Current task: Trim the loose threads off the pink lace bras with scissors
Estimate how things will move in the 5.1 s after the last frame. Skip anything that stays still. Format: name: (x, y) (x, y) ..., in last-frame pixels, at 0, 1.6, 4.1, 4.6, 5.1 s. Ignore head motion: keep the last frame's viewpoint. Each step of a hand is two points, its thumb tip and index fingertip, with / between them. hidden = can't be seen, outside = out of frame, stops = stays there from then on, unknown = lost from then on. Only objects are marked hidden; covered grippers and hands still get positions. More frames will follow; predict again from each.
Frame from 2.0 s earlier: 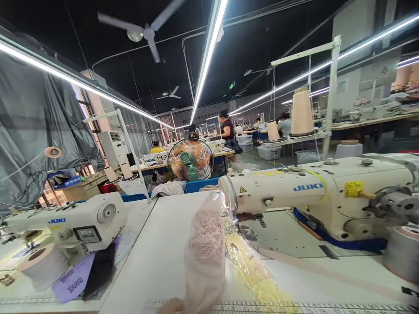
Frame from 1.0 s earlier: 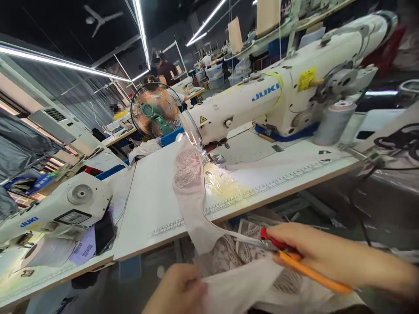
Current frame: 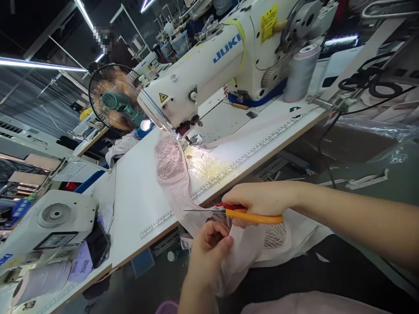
orange and red handled scissors: (227, 211) (266, 246) hidden hidden hidden
pink lace bra: (255, 244) (238, 252) (240, 271) (225, 267) (238, 271)
left hand: (234, 235)/(227, 239) (218, 229)/(219, 238) (228, 256)/(231, 263) (191, 258)/(199, 248) (232, 242)/(219, 219)
right hand: (235, 230)/(243, 220) (277, 275)/(284, 266) unknown

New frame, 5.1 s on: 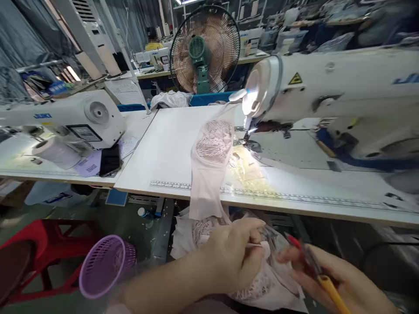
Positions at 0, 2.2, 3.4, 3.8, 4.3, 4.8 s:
orange and red handled scissors: hidden (281, 260) (275, 255) (274, 259) (273, 259) (268, 259)
pink lace bra: (255, 277) (241, 268) (236, 259) (237, 260) stops
left hand: (256, 250)/(266, 225) (257, 240)/(246, 241) (245, 232)/(235, 238) (247, 233)/(232, 239) (245, 234)/(238, 242) (247, 241)/(238, 247)

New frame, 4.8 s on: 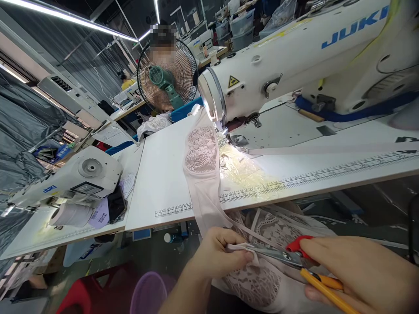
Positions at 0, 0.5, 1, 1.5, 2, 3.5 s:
orange and red handled scissors: (298, 263) (295, 264) (296, 267) (296, 270) (296, 269) (273, 251)
left hand: (257, 257)/(253, 265) (253, 260)/(251, 265) (261, 260)/(252, 266) (265, 259)/(251, 266) (264, 257)/(249, 264) (253, 250)/(249, 256)
right hand: (295, 280)/(311, 274) (296, 282)/(314, 274) (296, 289)/(317, 281) (293, 286)/(313, 287) (297, 286)/(317, 292) (242, 253)/(271, 260)

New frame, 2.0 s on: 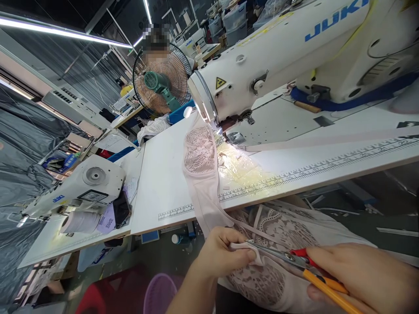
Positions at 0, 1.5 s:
orange and red handled scissors: (301, 265) (270, 248)
left hand: (262, 255)/(250, 262) (251, 249)/(249, 255)
right hand: (303, 282)/(324, 288) (240, 252)/(270, 257)

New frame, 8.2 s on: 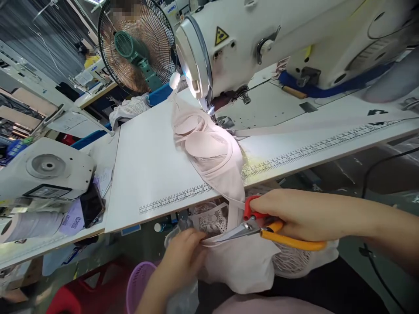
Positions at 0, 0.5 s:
orange and red handled scissors: (257, 228) (245, 226)
pink lace bra: (252, 260) (262, 256)
left hand: (202, 248)/(208, 246) (240, 238)/(242, 231)
right hand: (271, 230)/(272, 230) (258, 231)/(260, 228)

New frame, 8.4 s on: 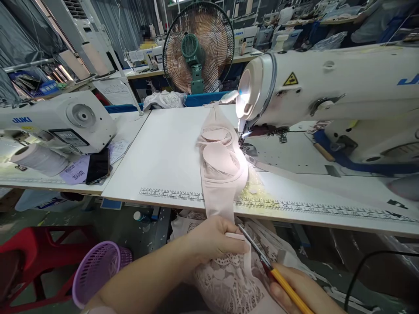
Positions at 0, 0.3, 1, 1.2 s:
left hand: (252, 251)/(238, 251) (249, 251)/(235, 254) (251, 257)/(235, 260) (253, 258)/(234, 260)

